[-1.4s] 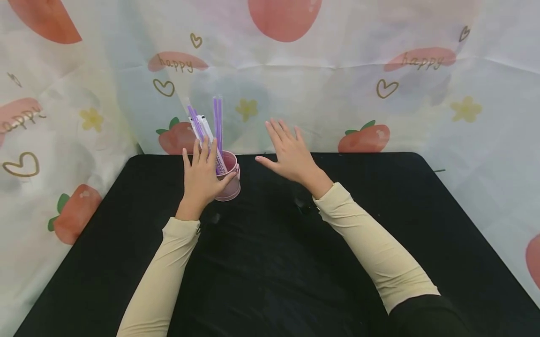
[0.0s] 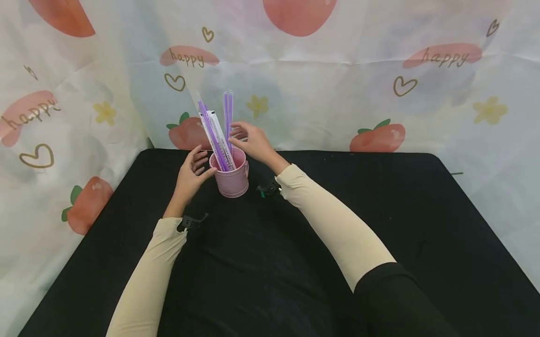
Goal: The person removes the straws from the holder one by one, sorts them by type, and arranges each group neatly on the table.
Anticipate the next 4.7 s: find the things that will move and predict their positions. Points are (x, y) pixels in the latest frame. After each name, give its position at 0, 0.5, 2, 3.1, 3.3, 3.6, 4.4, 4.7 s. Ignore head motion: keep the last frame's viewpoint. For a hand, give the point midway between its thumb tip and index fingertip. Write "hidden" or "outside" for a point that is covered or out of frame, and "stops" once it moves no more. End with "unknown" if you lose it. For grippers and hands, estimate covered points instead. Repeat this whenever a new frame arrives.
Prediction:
white paper-wrapped straw: (213, 143) (213, 143) (204, 148) (203, 157) (205, 150) (210, 138) (235, 102) (263, 104)
left hand: (219, 156) (224, 162) (225, 164) stops
right hand: (239, 134) (235, 139) (224, 152) (220, 163) (220, 158) (221, 142) (245, 107) (271, 108)

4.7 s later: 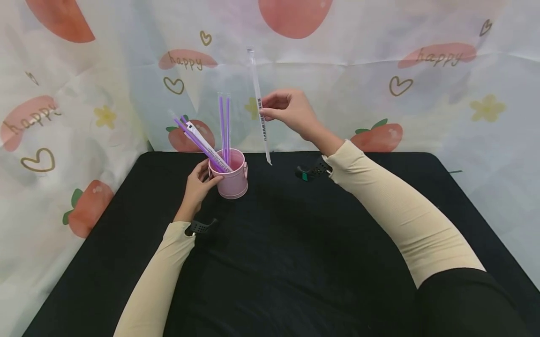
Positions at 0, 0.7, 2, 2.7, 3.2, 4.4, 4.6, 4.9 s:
white paper-wrapped straw: (260, 106) (297, 152) (297, 171) (302, 175) (299, 180) (296, 181) stops
right hand: (268, 110) (307, 148) (308, 167) (310, 168) (310, 174) (311, 176) (312, 176) (315, 175)

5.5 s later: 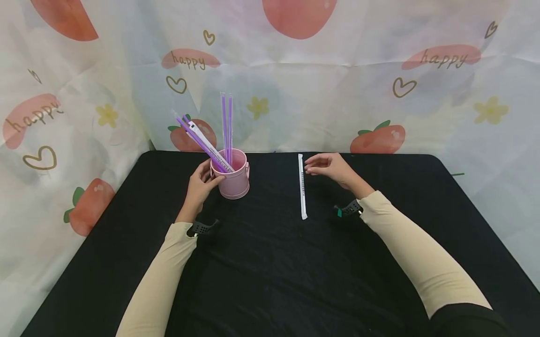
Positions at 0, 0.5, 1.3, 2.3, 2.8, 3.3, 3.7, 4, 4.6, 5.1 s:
right hand: (317, 167) (301, 154) (259, 144) (230, 151) (227, 156) (228, 161) (228, 161) (229, 159) (226, 161) (222, 159)

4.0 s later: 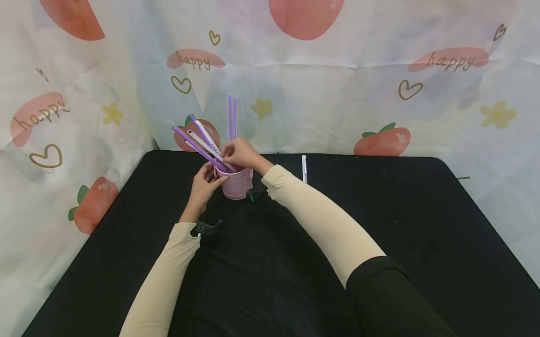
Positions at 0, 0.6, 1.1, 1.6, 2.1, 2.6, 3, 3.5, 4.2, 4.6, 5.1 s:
purple straw in clear wrapper: (202, 151) (202, 151) (202, 151) (202, 151) (204, 151) (211, 145) (214, 132) (213, 116) (230, 100) (251, 99) (282, 106)
right hand: (233, 160) (230, 161) (226, 159) (226, 164) (228, 165) (228, 157) (230, 144) (230, 131) (243, 114) (261, 114) (287, 122)

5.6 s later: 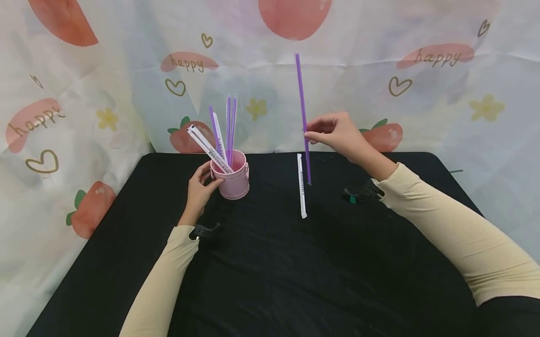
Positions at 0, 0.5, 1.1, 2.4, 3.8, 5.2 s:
purple straw in clear wrapper: (304, 119) (338, 138) (376, 151) (394, 180) (380, 188) (379, 191)
right hand: (314, 134) (347, 148) (386, 159) (401, 180) (387, 190) (388, 174)

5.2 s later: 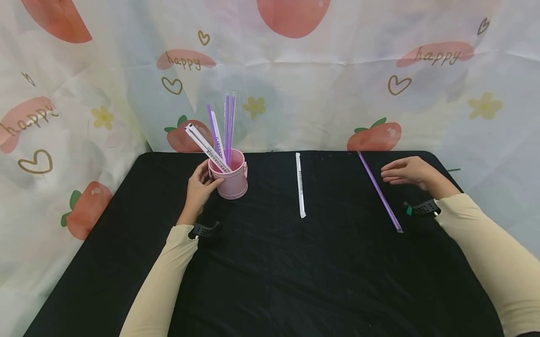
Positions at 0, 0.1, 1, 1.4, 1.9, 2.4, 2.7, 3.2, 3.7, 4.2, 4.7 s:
right hand: (387, 173) (387, 169) (358, 153) (341, 147) (320, 141) (302, 137) (291, 136) (270, 133) (254, 135) (242, 139) (228, 146)

